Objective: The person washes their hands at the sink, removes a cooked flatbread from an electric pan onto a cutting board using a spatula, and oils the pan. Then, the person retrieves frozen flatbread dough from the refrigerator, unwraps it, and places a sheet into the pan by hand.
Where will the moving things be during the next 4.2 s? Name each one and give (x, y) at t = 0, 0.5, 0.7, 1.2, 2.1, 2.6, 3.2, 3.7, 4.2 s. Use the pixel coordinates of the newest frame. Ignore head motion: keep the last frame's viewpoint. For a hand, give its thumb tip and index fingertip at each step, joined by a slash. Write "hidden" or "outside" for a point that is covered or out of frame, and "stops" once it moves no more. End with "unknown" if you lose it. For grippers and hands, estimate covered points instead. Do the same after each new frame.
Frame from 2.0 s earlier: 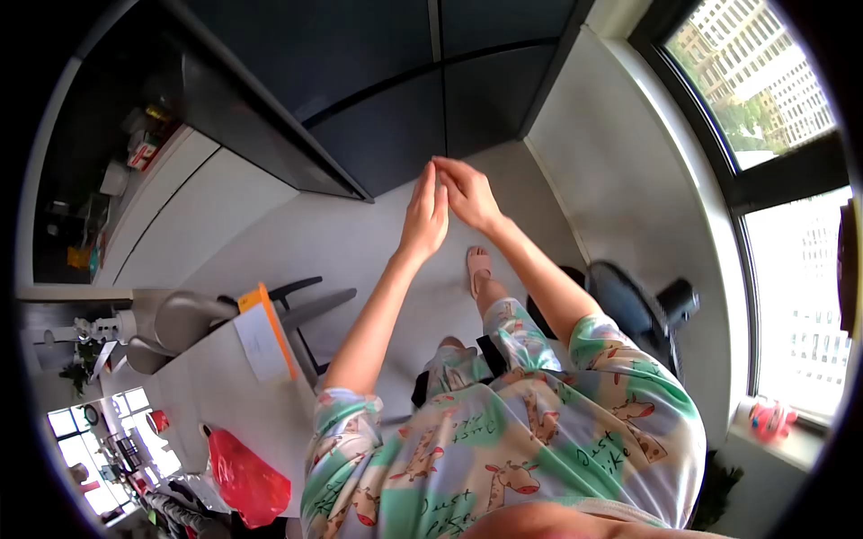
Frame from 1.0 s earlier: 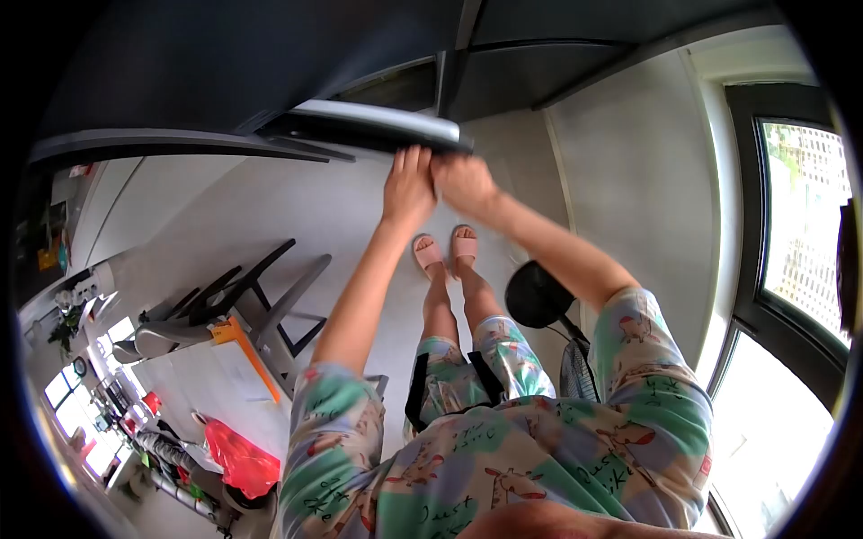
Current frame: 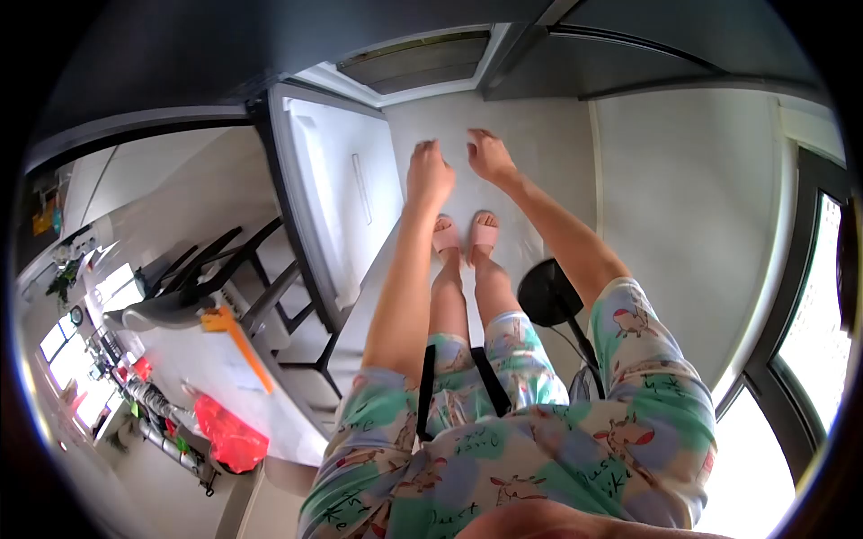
freezer drawer with smoky front: (426, 80) (426, 80) (429, 86) (433, 105) (431, 122) stops
red flatbread package: hidden hidden hidden (428, 83) (426, 81) (430, 103) (426, 104) (424, 102) (425, 93)
left hand: (434, 157)/(434, 141) (419, 95)/(415, 81) (423, 84)/(420, 71) (431, 108)/(429, 106) (395, 101)/(391, 95) (401, 87)/(397, 86) (402, 95)/(397, 96) (418, 121)/(416, 113) (415, 114)/(414, 114)
right hand: (468, 146)/(468, 132) (445, 93)/(439, 79) (443, 82)/(434, 69) (450, 106)/(444, 103) (444, 79)/(448, 79) (455, 102)/(465, 102) (445, 109)/(438, 108) (446, 118)/(440, 117) (435, 116)/(427, 115)

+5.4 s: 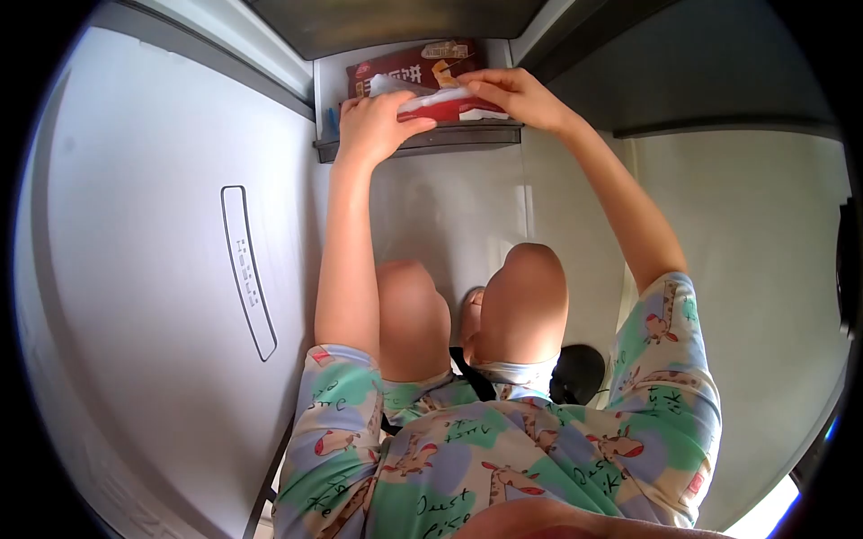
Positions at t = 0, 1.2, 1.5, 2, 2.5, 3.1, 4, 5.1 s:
red flatbread package: (431, 104) (444, 110) (444, 110) (444, 110) (418, 105) (432, 79) (434, 71) hidden
round raw dough sheet: hidden (423, 91) (421, 90) (423, 79) (406, 112) (399, 88) (438, 133) (447, 122)
clear plastic film: (396, 89) (419, 79) (429, 79) (423, 66) (405, 108) (399, 82) (442, 121) (441, 108)
clear plastic film: hidden (432, 101) (427, 96) (422, 94) (424, 132) (417, 99) (442, 130) (442, 115)
left hand: (427, 116)/(411, 104) (414, 92)/(410, 96) (410, 69)/(406, 76) (412, 60)/(401, 54) (337, 166)/(345, 144) (373, 116)/(377, 99) (392, 159)/(382, 153) (391, 187)/(373, 174)
right hand: (470, 92)/(463, 90) (468, 91)/(473, 98) (450, 82)/(454, 83) (463, 82)/(438, 49) (438, 123)/(434, 87) (434, 107)/(425, 73) (472, 148)/(470, 135) (480, 141)/(479, 130)

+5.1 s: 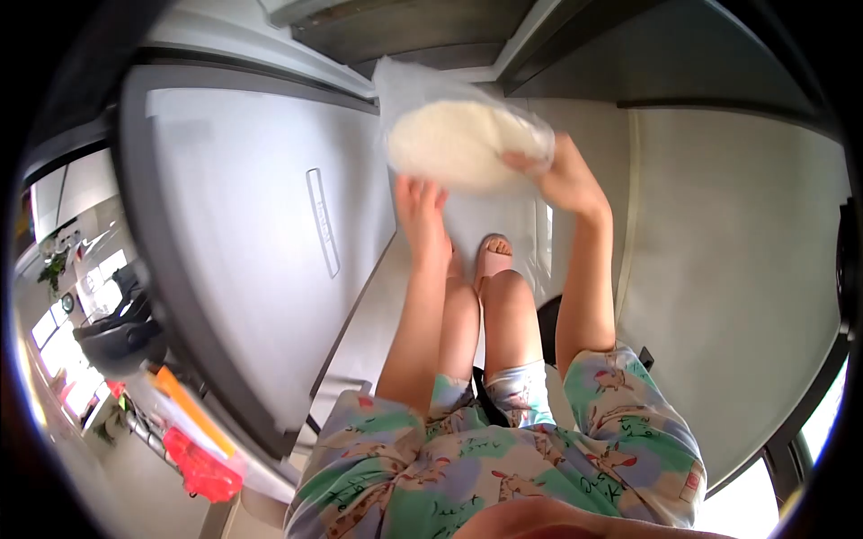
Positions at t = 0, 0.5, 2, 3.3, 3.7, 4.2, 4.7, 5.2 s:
dark freezer door with white lining: (249, 236) (229, 250) (119, 148) hidden hidden hidden hidden hidden
round raw dough sheet: (461, 144) (142, 473) (265, 443) outside outside outside outside outside
clear plastic film: (457, 132) (131, 461) (238, 424) outside outside outside outside outside
clear plastic film: (457, 139) (137, 468) (254, 435) outside outside outside outside outside
left hand: (420, 186)/(406, 173) (155, 443)/(159, 404) (175, 439)/(188, 369) outside outside outside outside outside
right hand: (484, 161)/(487, 149) (162, 494)/(163, 455) (259, 459)/(258, 369) outside outside outside outside outside

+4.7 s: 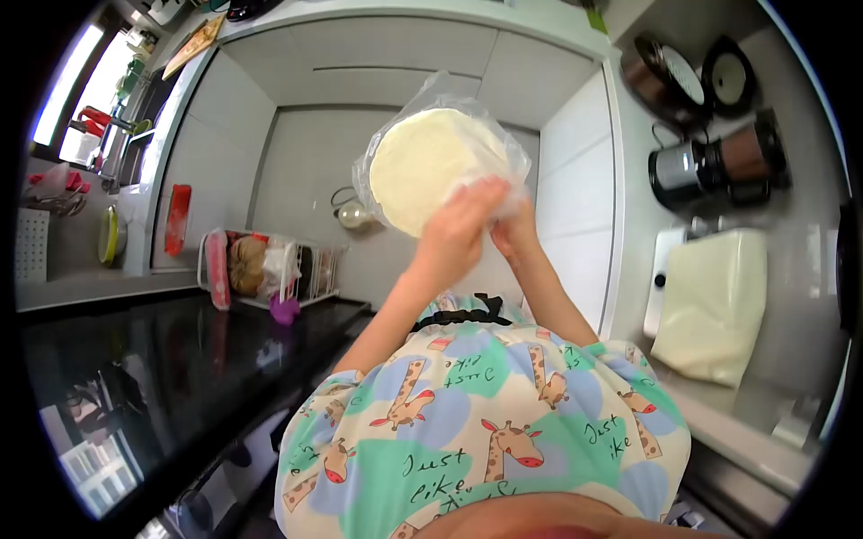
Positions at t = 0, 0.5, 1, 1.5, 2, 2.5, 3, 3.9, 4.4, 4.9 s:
round raw dough sheet: (434, 171) (363, 48) (266, 9) (206, 27) (183, 41) (171, 53) (176, 61) (177, 65) (168, 60) (167, 64)
clear plastic film: (472, 168) (432, 29) outside (218, 15) (194, 27) (202, 41) (189, 37) (181, 46) (165, 65) (167, 81)
clear plastic film: (434, 162) (357, 43) (260, 9) (204, 27) (182, 42) (170, 52) (175, 61) (176, 65) (167, 60) (168, 66)
left hand: (481, 227)/(502, 187) (299, 36)/(292, 30) (212, 30)/(233, 21) (178, 48)/(191, 49) (172, 55)/(169, 60) (160, 67)/(157, 68) (166, 75)/(163, 77) (164, 84)/(159, 90) (156, 77)/(156, 77) (161, 82)/(160, 82)
right hand: (497, 179)/(487, 168) (431, 26)/(412, 26) outside (209, 20)/(219, 1) (193, 28)/(192, 17) (199, 39)/(200, 36) (186, 35)/(188, 29) (179, 49)/(178, 43) (162, 65)/(162, 64) (168, 57)/(171, 53)

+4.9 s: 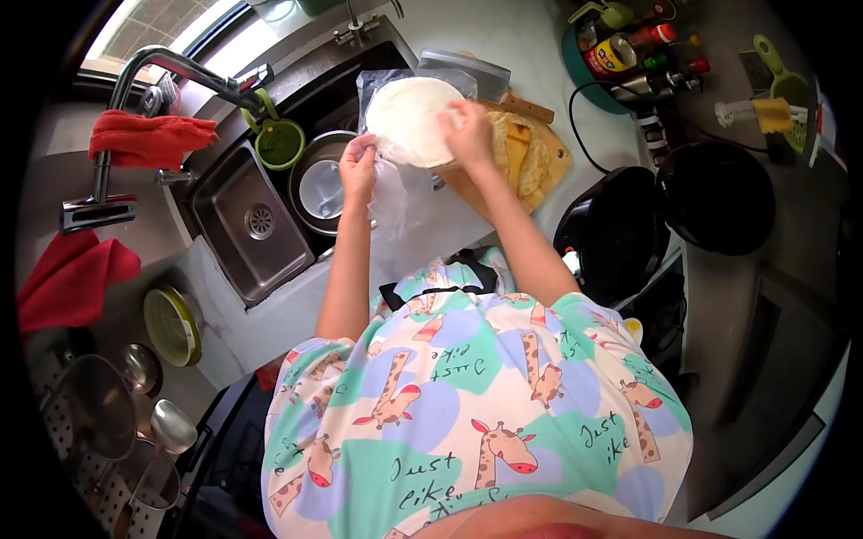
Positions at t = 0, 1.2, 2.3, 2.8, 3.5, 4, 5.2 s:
round raw dough sheet: (417, 121) (433, 122) (423, 131) (420, 127) (428, 129) (474, 105) (628, 249)
clear plastic film: (386, 193) (401, 217) (290, 376) (292, 360) (280, 362) stops
clear plastic film: (414, 116) (372, 144) (299, 404) (299, 392) (269, 418) (300, 420) (300, 420)
left hand: (373, 144)/(372, 135) (368, 150)/(378, 139) (264, 359)/(267, 368) (280, 346)/(279, 347) (268, 372)/(269, 382) (257, 384)/(255, 392) (635, 248)/(630, 218)
right hand: (433, 121)/(444, 108) (459, 110)/(456, 98) (421, 133)/(419, 125) (419, 130)/(417, 121) (427, 130)/(426, 119) (486, 118)/(485, 109) (648, 293)/(650, 287)

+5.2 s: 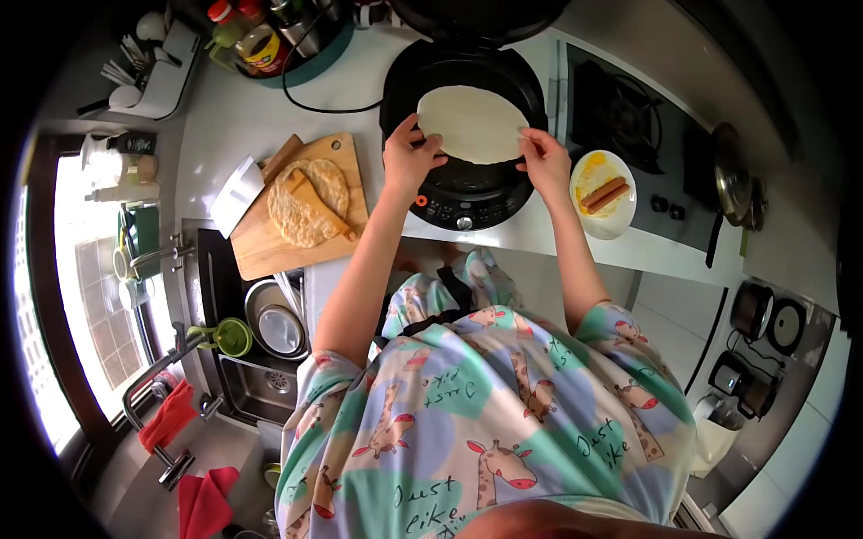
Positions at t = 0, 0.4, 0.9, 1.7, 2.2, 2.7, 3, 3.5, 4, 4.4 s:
round raw dough sheet: (472, 124) (451, 123) stops
clear plastic film: (374, 442) (374, 442) (374, 442) (374, 442) (374, 442) (373, 410) (373, 424) (380, 434) (380, 434) hidden
clear plastic film: (413, 471) (413, 471) (413, 471) (402, 476) (372, 456) (375, 417) (375, 430) (382, 436) (382, 436) hidden
left hand: (439, 138)/(416, 117) (382, 211)/(363, 196) (375, 428)/(368, 431) (409, 475)/(410, 476) (382, 453)/(372, 459) (372, 411)/(368, 408) (369, 410)/(364, 405) (412, 448)/(399, 442) (456, 385)/(443, 366) (467, 289)/(459, 272)
right hand: (522, 141)/(521, 132) (456, 164)/(453, 152) (366, 404)/(358, 400) (392, 466)/(386, 460) (376, 439)/(372, 440) (375, 410)/(365, 410) (378, 428)/(373, 426) (425, 446)/(420, 436) (511, 356)/(499, 346) (508, 289)/(500, 277)

